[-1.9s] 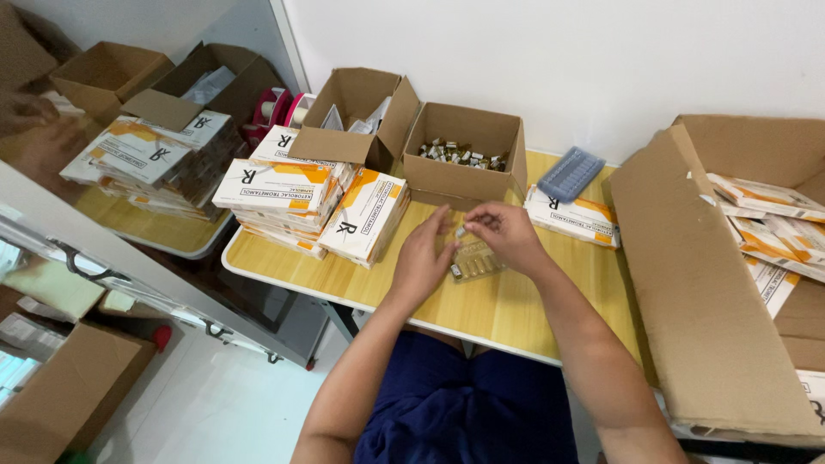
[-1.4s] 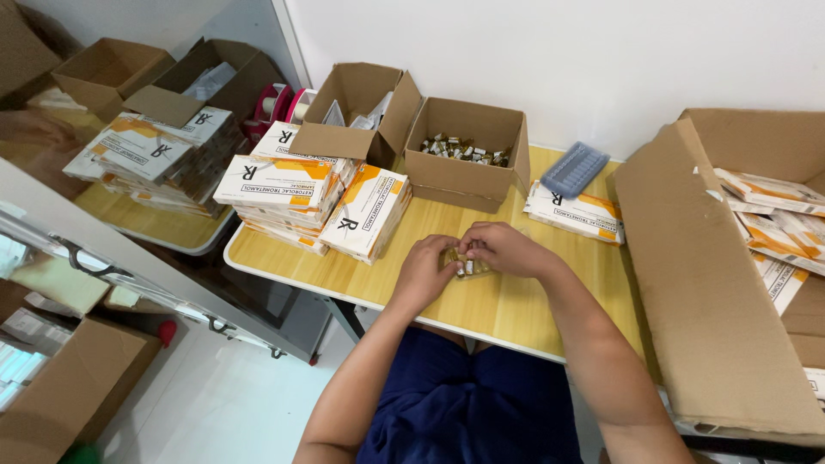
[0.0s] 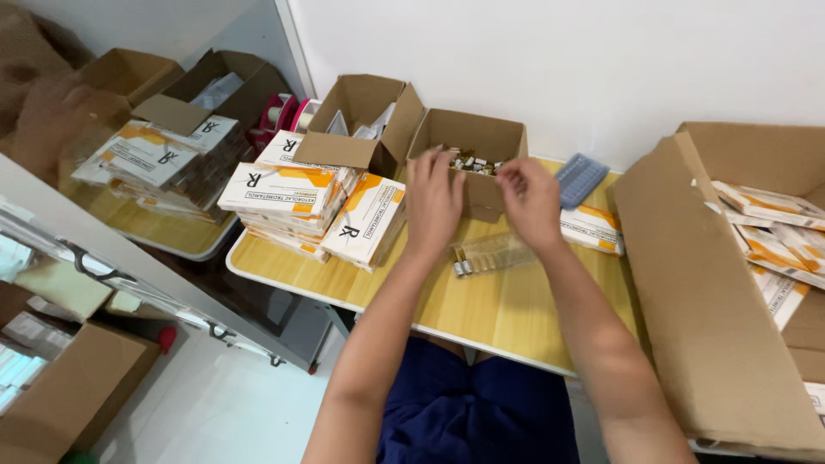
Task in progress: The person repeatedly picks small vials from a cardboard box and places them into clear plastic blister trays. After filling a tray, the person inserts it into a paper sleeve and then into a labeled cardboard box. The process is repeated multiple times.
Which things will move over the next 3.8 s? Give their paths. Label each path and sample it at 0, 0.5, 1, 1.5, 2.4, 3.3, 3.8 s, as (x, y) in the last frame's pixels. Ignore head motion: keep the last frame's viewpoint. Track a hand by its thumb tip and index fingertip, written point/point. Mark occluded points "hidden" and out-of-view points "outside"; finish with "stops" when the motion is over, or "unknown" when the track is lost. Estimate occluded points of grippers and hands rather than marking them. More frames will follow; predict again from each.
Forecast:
small amber vial with white label: hidden hidden hidden (496, 171) (478, 271) (484, 260) (484, 260)
small amber vial with white label: hidden hidden hidden hidden (463, 216) (493, 260) (488, 268)
left hand: (460, 175)/(450, 157) (449, 165)/(447, 165) (449, 156)/(450, 155) (456, 155)/(456, 155) (464, 213)/(467, 209) (483, 268)/(477, 254) (482, 270)/(475, 254)
right hand: (497, 184)/(497, 180) (477, 166)/(478, 167) (473, 152)/(473, 151) (522, 184)/(522, 180) (477, 253)/(468, 239) (491, 251)/(493, 253) (485, 261)/(482, 256)

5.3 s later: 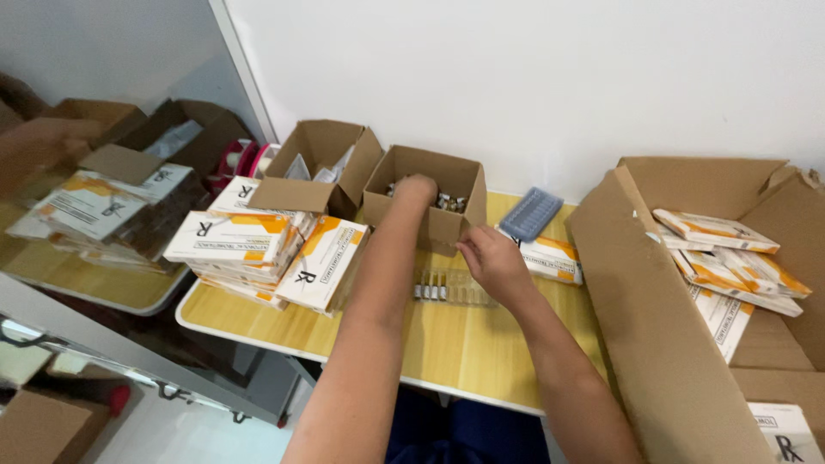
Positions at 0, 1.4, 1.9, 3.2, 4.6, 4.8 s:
small amber vial with white label: hidden (477, 224) (449, 282) hidden hidden (441, 296)
left hand: (428, 199)/(427, 193) (476, 219)/(467, 217) (441, 309)/(432, 281) (439, 299)/(440, 283) (413, 185)/(409, 183) (414, 163)/(411, 161)
right hand: (458, 248)/(465, 244) (470, 236)/(475, 219) (447, 289)/(438, 266) (422, 203)/(421, 190) (415, 201)/(413, 196) (429, 189)/(431, 181)

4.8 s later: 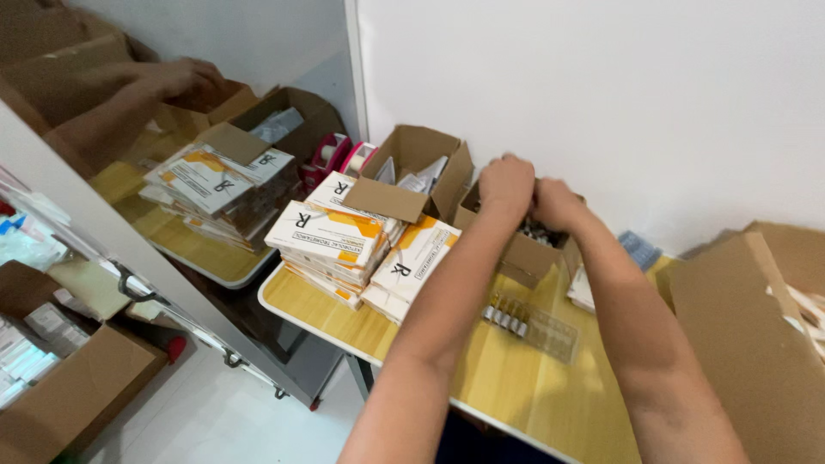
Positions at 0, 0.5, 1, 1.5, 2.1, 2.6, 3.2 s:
small amber vial with white label: hidden (549, 296) (538, 328) hidden hidden hidden (537, 320)
small amber vial with white label: hidden (508, 258) (514, 286) (534, 300) (540, 330) (545, 324) (545, 324)
left hand: (519, 177)/(515, 173) (502, 254)/(517, 262) (512, 283)/(517, 294) (538, 300)/(534, 303) (538, 335)/(538, 319) (549, 326)/(546, 303) (513, 208)/(509, 207)
right hand: (524, 205)/(527, 197) (557, 300)/(562, 292) (540, 340)/(536, 334) (554, 308)/(552, 302) (547, 326)/(549, 320) (553, 316)/(561, 307) (527, 219)/(531, 220)

